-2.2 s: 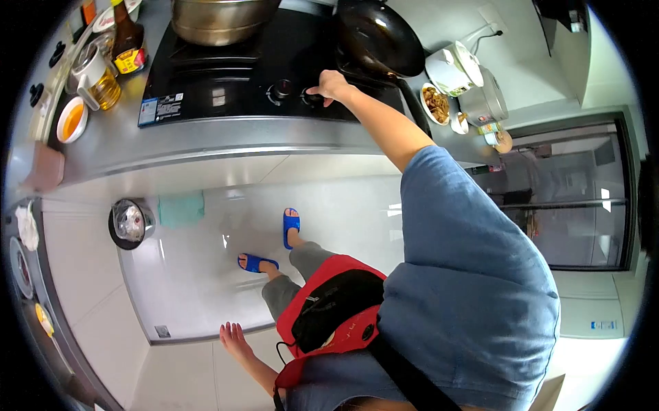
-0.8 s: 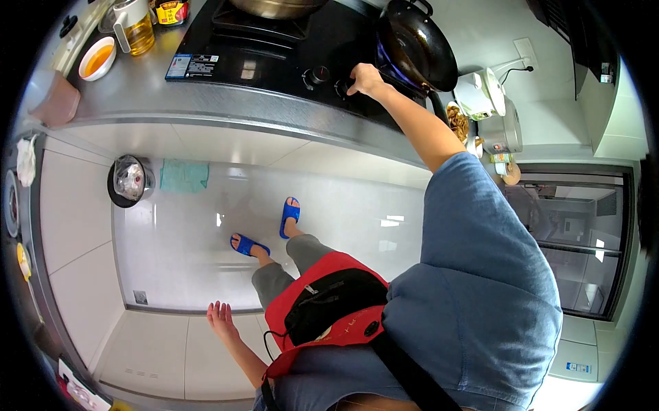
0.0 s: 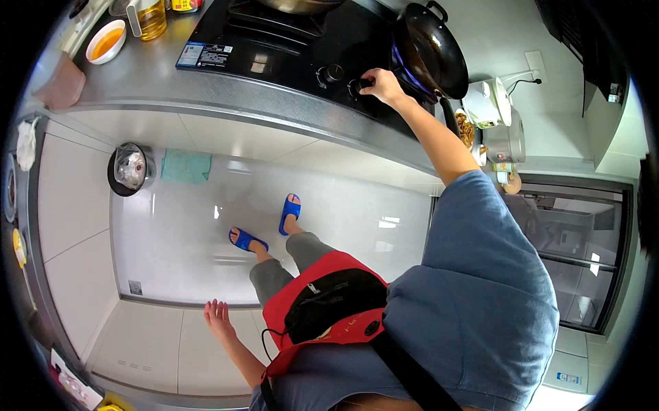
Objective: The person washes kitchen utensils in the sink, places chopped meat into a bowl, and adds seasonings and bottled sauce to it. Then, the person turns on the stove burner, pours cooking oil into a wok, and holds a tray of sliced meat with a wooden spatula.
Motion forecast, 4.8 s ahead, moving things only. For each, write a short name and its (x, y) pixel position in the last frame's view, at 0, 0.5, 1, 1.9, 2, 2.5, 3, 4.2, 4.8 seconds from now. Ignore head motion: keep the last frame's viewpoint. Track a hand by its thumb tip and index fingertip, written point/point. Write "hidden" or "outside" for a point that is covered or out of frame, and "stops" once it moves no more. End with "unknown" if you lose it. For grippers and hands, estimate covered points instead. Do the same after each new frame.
left hand: (211, 306)/(208, 302) (208, 304)/(205, 301) (206, 303)/(204, 298) (146, 334)/(143, 330) (128, 341)/(125, 338) unknown
right hand: (362, 94)/(364, 78) (366, 94)/(362, 79) (365, 96)/(362, 80) (322, 130)/(320, 121) (276, 158)/(269, 153) unknown

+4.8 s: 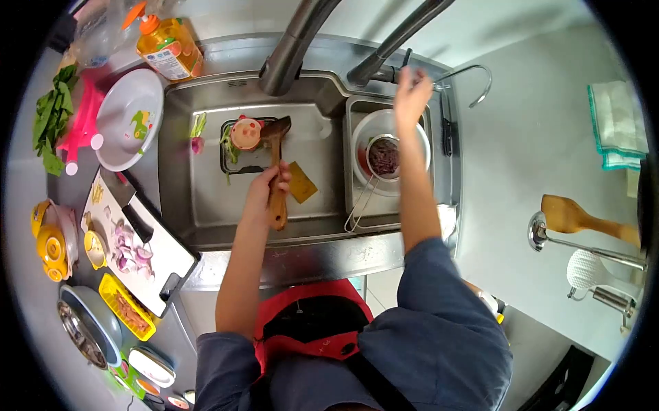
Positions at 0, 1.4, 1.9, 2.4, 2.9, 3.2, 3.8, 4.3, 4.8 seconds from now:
wooden spatula: (277, 170) (273, 153) (259, 188) (240, 200) (242, 204) (236, 192) (242, 199) (248, 195) (271, 169)
yellow sponge: (300, 182) (300, 182) (292, 178) (239, 145) (234, 136) (274, 109) (228, 140) (270, 114) (289, 124)
left hand: (274, 167)/(284, 164) (267, 131)/(278, 133) (254, 156)/(265, 155) (240, 165)/(249, 168) (243, 165)/(252, 172) (237, 166)/(235, 169) (247, 164)/(246, 160) (252, 176)/(250, 171) (267, 159)/(262, 148)
right hand: (405, 70)/(419, 71) (296, 183)/(291, 162) (288, 191)/(292, 174) (247, 153)/(239, 140) (241, 141)/(234, 124) (272, 120)/(269, 115) (236, 140)/(226, 135) (267, 116)/(269, 109) (272, 173)/(272, 155)

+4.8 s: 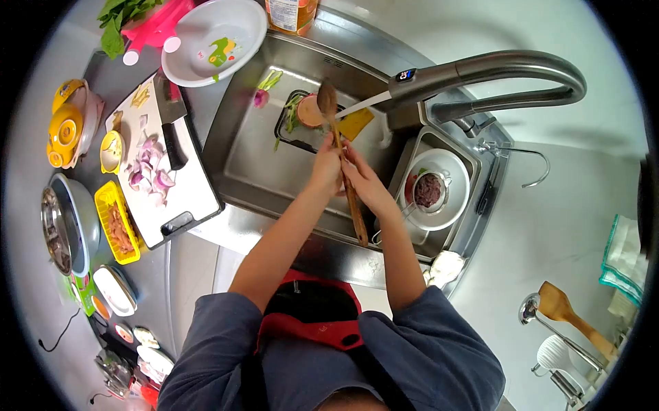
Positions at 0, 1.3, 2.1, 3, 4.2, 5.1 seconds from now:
wooden spatula: (342, 159) (358, 132) (363, 159) (331, 141) outside outside
left hand: (340, 147)/(336, 134) (330, 101)/(344, 102) (349, 120)/(358, 124) (335, 127)/(341, 128) (322, 199)/(324, 181) (363, 302)/(368, 290)
right hand: (344, 164)/(346, 146) (366, 129)/(365, 141) (374, 177)/(369, 158) (418, 169)/(422, 153) outside/(360, 408) outside

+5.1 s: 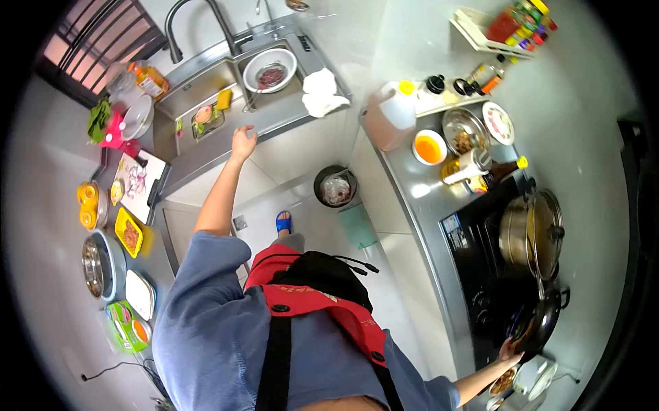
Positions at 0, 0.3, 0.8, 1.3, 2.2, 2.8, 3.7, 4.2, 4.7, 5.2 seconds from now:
metal mesh strainer: (271, 76) (270, 76) (277, 80) (191, 109) (173, 126) (165, 121) stops
white plastic bowl with cartoon print: (270, 71) (270, 71) (268, 68) (226, 48) (195, 97) (183, 99) (186, 91) (180, 78) (201, 47) (220, 34)
chopped dark red meat: (271, 77) (271, 77) (266, 70) (185, 96) (166, 114) (159, 108) (156, 109) (150, 109) (152, 108) (156, 106)
left hand: (255, 134)/(251, 126) (250, 103)/(244, 91) (245, 88)/(246, 73) (175, 123)/(170, 109) (166, 139)/(155, 127) (158, 133)/(148, 120) stops
right hand: (523, 347)/(519, 338) (489, 274)/(494, 265) (280, 76)/(289, 81) (241, 64)/(245, 63) (207, 97)/(213, 98) (248, 26)/(257, 34) (215, 90)/(218, 90) (212, 88)/(203, 77) (238, 46)/(236, 40) (246, 29)/(246, 22)

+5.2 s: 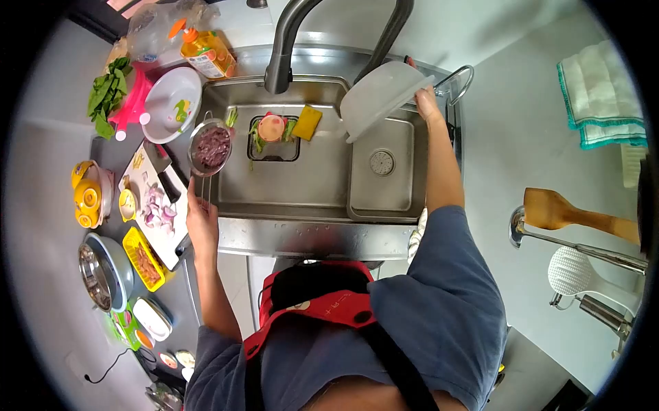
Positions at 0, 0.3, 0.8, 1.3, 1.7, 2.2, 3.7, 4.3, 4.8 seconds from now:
faucet lever handle: (411, 63) (402, 73) (402, 73) (402, 73) (402, 73) (402, 73) (402, 73) (402, 73) hidden
metal mesh strainer: (211, 147) (214, 147) (254, 166) (269, 158) (245, 148) (252, 150) hidden hidden hidden
white plastic bowl with cartoon print: (384, 99) (311, 152) (274, 162) (294, 171) (295, 176) (388, 191) (393, 199) (384, 180) (413, 196)
chopped dark red meat: (212, 147) (216, 147) (258, 166) (283, 177) (285, 173) (369, 176) (367, 177) (361, 168) (389, 184)
left hand: (210, 208)/(191, 180) (212, 207)/(197, 181) (233, 221)/(236, 205) (248, 209)/(257, 193) (228, 213)/(232, 188) (241, 187)/(240, 165) (311, 177)/(312, 169) (326, 171)/(327, 164) (371, 193)/(363, 187)
right hand: (408, 84)/(411, 64) (368, 147)/(358, 124) (308, 172)/(312, 150) (321, 176)/(325, 158) (325, 188)/(330, 170) (399, 211)/(409, 201) (393, 211)/(406, 202) (426, 316)/(432, 311) (497, 302)/(511, 304)

